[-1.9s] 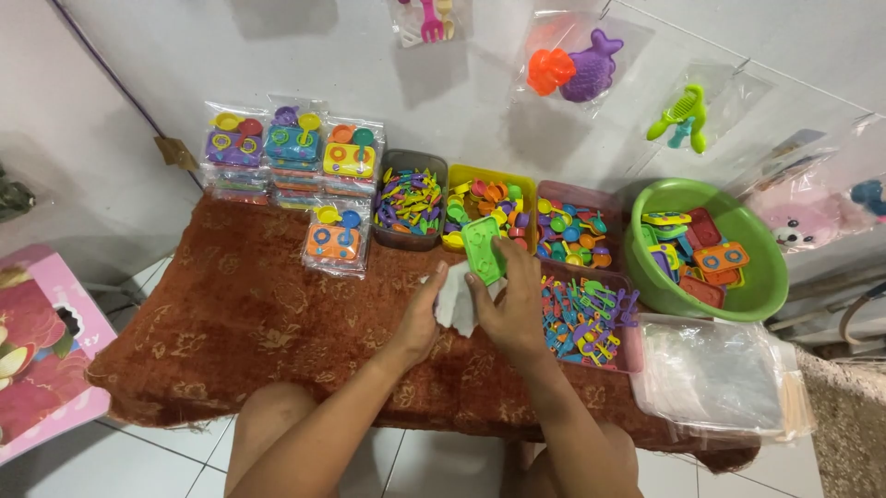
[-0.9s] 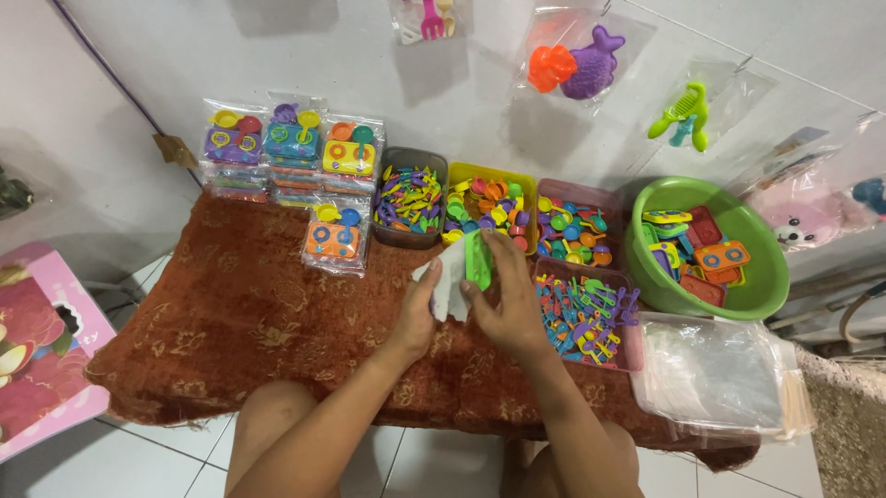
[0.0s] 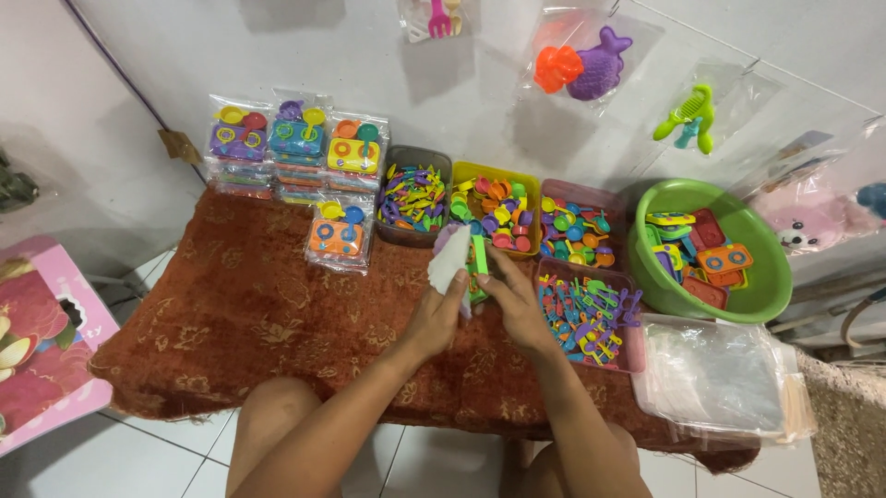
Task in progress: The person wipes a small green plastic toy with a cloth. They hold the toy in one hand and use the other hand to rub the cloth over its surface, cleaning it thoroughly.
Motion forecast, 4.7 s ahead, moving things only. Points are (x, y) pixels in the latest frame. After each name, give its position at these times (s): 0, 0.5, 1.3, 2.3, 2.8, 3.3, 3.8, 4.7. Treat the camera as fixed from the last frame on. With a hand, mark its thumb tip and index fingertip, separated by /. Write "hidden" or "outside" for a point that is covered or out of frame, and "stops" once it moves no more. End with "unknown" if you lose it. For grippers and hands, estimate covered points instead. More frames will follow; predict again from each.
small green plastic toy stove: (479, 266) (486, 258) (503, 244) (489, 245) (469, 262) (481, 260) (492, 262) hidden
white and purple cloth: (450, 263) (457, 266) (467, 278) (459, 281) (449, 273) (455, 268) (463, 261) (469, 295)
left hand: (466, 271)/(476, 316) (483, 274)/(476, 311) (479, 286)/(484, 327) (461, 256)/(480, 305) (434, 226)/(464, 279) (458, 282)/(472, 314) (513, 348)/(488, 256) (453, 230)/(483, 259)
right hand: (480, 280)/(478, 248) (483, 275)/(487, 230) (500, 261)/(513, 225) (475, 270)/(503, 227) (460, 294)/(469, 250) (473, 285)/(482, 244) (451, 304)/(469, 244) (488, 273)/(486, 289)

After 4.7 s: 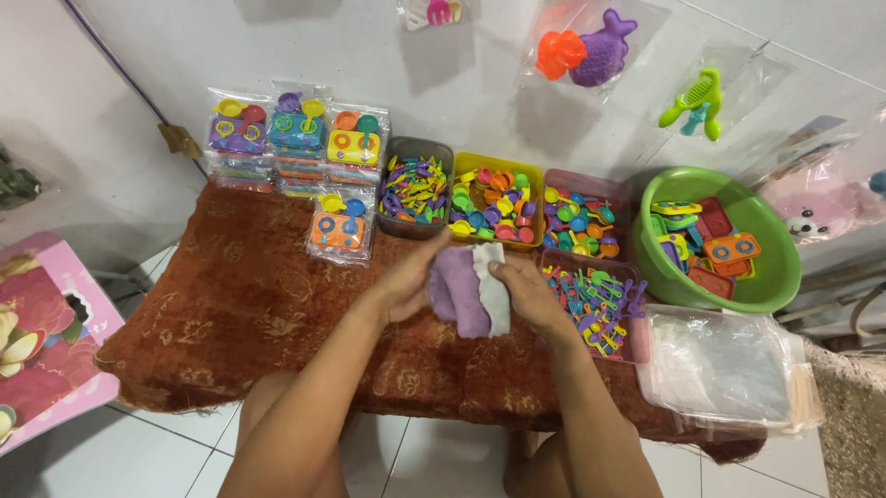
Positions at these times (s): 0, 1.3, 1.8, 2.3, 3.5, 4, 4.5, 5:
small green plastic toy stove: hidden (460, 270) (459, 275) (459, 281) (443, 260) (447, 262) (440, 264) (436, 271)
white and purple cloth: (471, 289) (474, 254) (458, 245) (463, 246) (468, 255) (464, 246) (469, 251) (459, 254)
left hand: (453, 224)/(484, 253) (456, 248)/(469, 244) (444, 235)/(465, 246) (447, 234)/(475, 255) (428, 237)/(452, 233) (431, 239)/(456, 238) (420, 251)/(446, 223) (425, 258)/(444, 230)
right hand: (490, 267)/(488, 283) (470, 270)/(482, 238) (468, 276)/(455, 246) (478, 270)/(462, 247) (482, 274)/(470, 261) (480, 264)/(463, 246) (484, 271)/(471, 253) (470, 274)/(458, 257)

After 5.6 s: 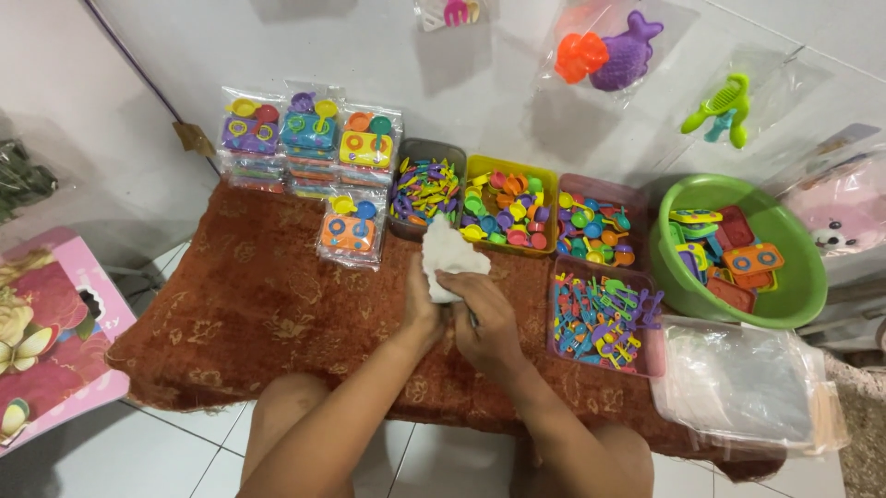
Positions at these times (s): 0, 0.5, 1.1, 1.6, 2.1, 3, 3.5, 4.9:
small green plastic toy stove: (443, 279) (437, 283) (453, 276) (450, 285) (457, 273) (449, 275) (453, 278) (477, 278)
white and purple cloth: (450, 257) (461, 260) (477, 260) (464, 260) (480, 252) (463, 250) (473, 252) (479, 251)
left hand: (431, 237)/(449, 247) (435, 241)/(451, 246) (440, 248)/(458, 243) (445, 261)/(458, 255) (450, 257)/(469, 227) (436, 247)/(460, 241) (433, 230)/(472, 272) (492, 287)/(477, 233)
right hand: (459, 290)/(437, 279) (473, 281)/(449, 274) (494, 258)/(494, 242) (474, 282)/(457, 265) (487, 267)/(478, 253) (476, 275)/(465, 243) (482, 281)/(463, 251) (503, 284)/(485, 245)

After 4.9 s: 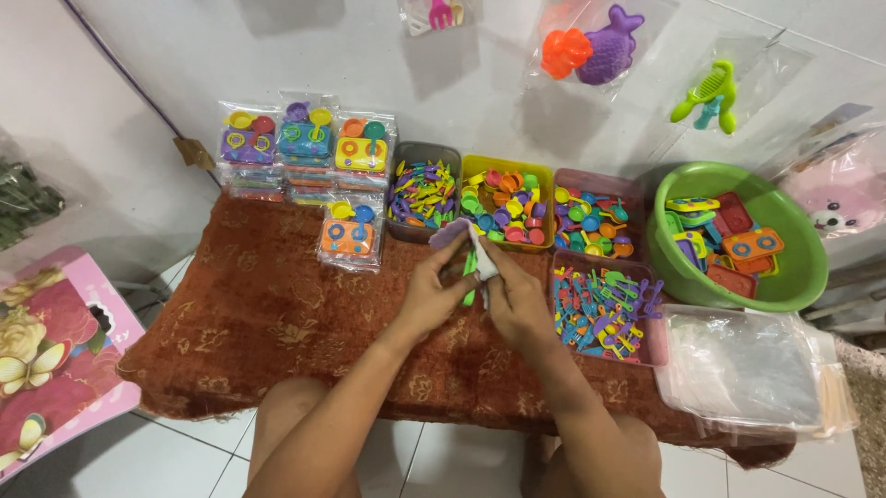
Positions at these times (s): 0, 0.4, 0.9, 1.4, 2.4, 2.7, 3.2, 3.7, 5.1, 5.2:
small green plastic toy stove: (471, 275) (468, 272) (475, 260) (471, 266) (434, 269) (418, 268) hidden hidden (444, 284) (444, 282)
white and purple cloth: (471, 249) (479, 248) (490, 255) (484, 257) (446, 256) (430, 260) (432, 256) (432, 259) stops
left hand: (486, 284)/(469, 232) (486, 296)/(474, 239) (484, 297)/(477, 241) (480, 265)/(478, 235) (416, 233)/(444, 237) (402, 226)/(440, 229) (410, 226)/(445, 231) (419, 234)/(450, 239) (440, 248)/(462, 255) (439, 248)/(461, 255)
right hand: (497, 280)/(477, 243) (491, 262)/(479, 268) (499, 258)/(490, 290) (491, 261)/(476, 286) (465, 286)/(448, 263) (445, 294)/(434, 267) (450, 292)/(438, 267) (446, 294)/(431, 266) (452, 286)/(435, 264) (454, 284)/(439, 261)

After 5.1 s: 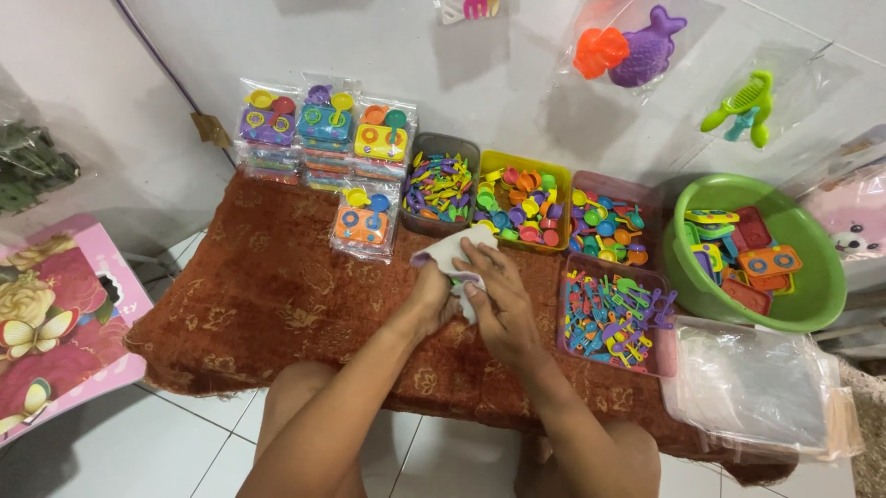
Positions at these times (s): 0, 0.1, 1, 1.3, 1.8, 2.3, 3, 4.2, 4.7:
small green plastic toy stove: (457, 279) (457, 278) (470, 277) (467, 280) (473, 245) (490, 238) hidden hidden hidden
white and purple cloth: (457, 259) (457, 254) (483, 252) (472, 254) (506, 253) (501, 246) (472, 253) stops
left hand: (455, 243)/(477, 252) (454, 244)/(476, 252) (473, 238)/(486, 262) (475, 239)/(484, 240) (465, 234)/(458, 231) (488, 246)/(491, 236) (454, 231)/(467, 231) (452, 231)/(468, 231) (464, 239)/(474, 236)
right hand: (469, 282)/(453, 259) (470, 280)/(457, 257) (488, 265)/(486, 233) (479, 272)/(472, 245) (544, 253)/(526, 242) (503, 259)/(491, 239) (507, 258)/(513, 210) (479, 276)/(500, 272) (486, 281)/(515, 239)

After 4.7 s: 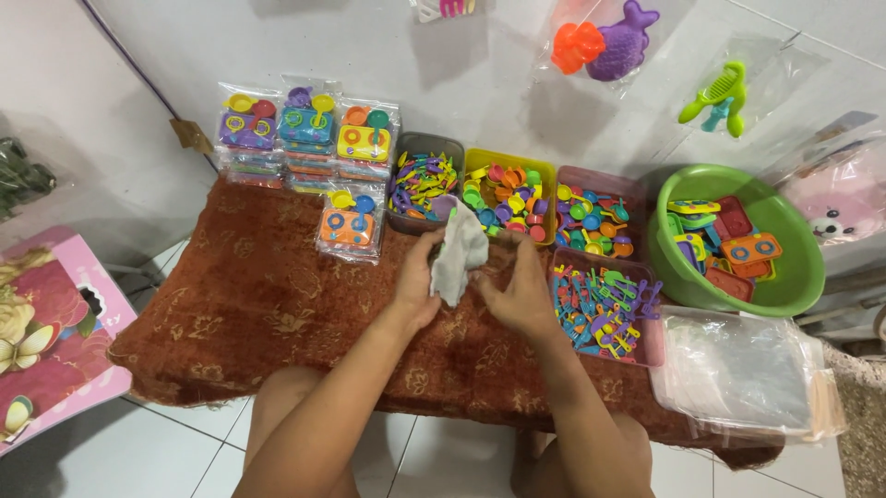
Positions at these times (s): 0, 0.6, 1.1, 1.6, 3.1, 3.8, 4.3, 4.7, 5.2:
small green plastic toy stove: hidden (476, 265) (460, 268) (457, 261) (454, 254) (443, 266) (444, 243) stops
white and purple cloth: (458, 250) (491, 257) (469, 247) (483, 254) (477, 246) (455, 266) (482, 257) (464, 252) (465, 299)
left hand: (451, 237)/(460, 233) (482, 285)/(485, 230) (452, 258)/(473, 233) (434, 248)/(449, 262) (439, 234)/(454, 249) (435, 233)/(450, 254) (436, 227)/(455, 237) (447, 240)/(460, 226) (436, 231)/(451, 200)
right hand: (473, 278)/(501, 235) (513, 249)/(504, 249) (475, 264)/(467, 259) (503, 254)/(488, 251) (486, 258)/(480, 253) (462, 286)/(457, 280) (497, 264)/(494, 254) (455, 286)/(443, 273) (475, 280)/(470, 263)

